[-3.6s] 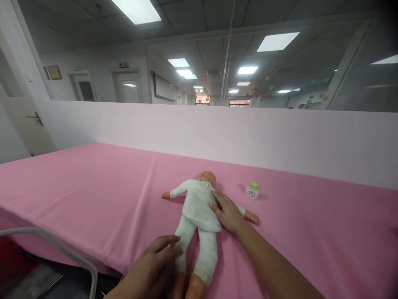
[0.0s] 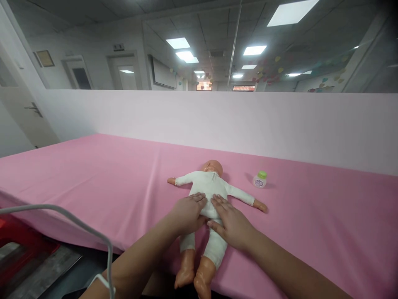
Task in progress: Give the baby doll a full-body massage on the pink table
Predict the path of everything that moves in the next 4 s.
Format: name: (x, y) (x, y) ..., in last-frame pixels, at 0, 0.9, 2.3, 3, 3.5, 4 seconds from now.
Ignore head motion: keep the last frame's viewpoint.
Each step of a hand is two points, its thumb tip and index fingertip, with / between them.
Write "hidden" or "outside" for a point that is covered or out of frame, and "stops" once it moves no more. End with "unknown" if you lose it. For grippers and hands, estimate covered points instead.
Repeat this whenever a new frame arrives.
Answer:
left hand: (205, 219)/(208, 199) (214, 206)/(208, 190) (215, 190)/(212, 179) (220, 185)/(220, 175) (209, 178)/(205, 175) (197, 175)/(207, 181)
right hand: (207, 223)/(210, 200) (208, 213)/(213, 191) (211, 193)/(215, 180) (217, 177)/(213, 171) (216, 180)/(216, 176) (214, 182)/(217, 177)

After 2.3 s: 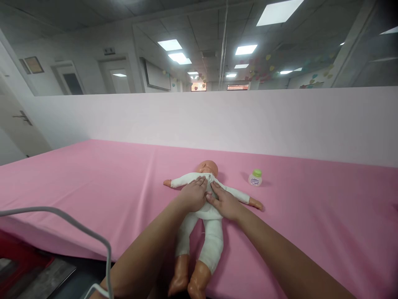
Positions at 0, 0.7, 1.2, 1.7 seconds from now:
left hand: (210, 192)/(208, 180) (215, 186)/(215, 176) (204, 180)/(200, 177) (192, 178)/(202, 182)
right hand: (206, 196)/(210, 181) (211, 179)/(208, 172) (211, 182)/(212, 177) (209, 184)/(212, 178)

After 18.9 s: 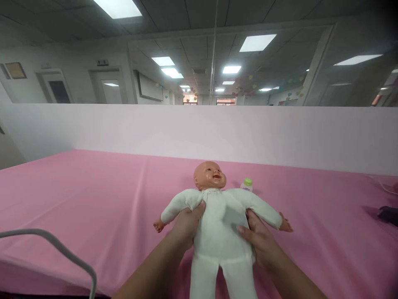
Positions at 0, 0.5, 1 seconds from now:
baby doll in white onesie: (223, 226) (214, 207) (211, 209)
right hand: (237, 223)/(233, 205) (221, 203)/(224, 197) (221, 205)/(228, 211)

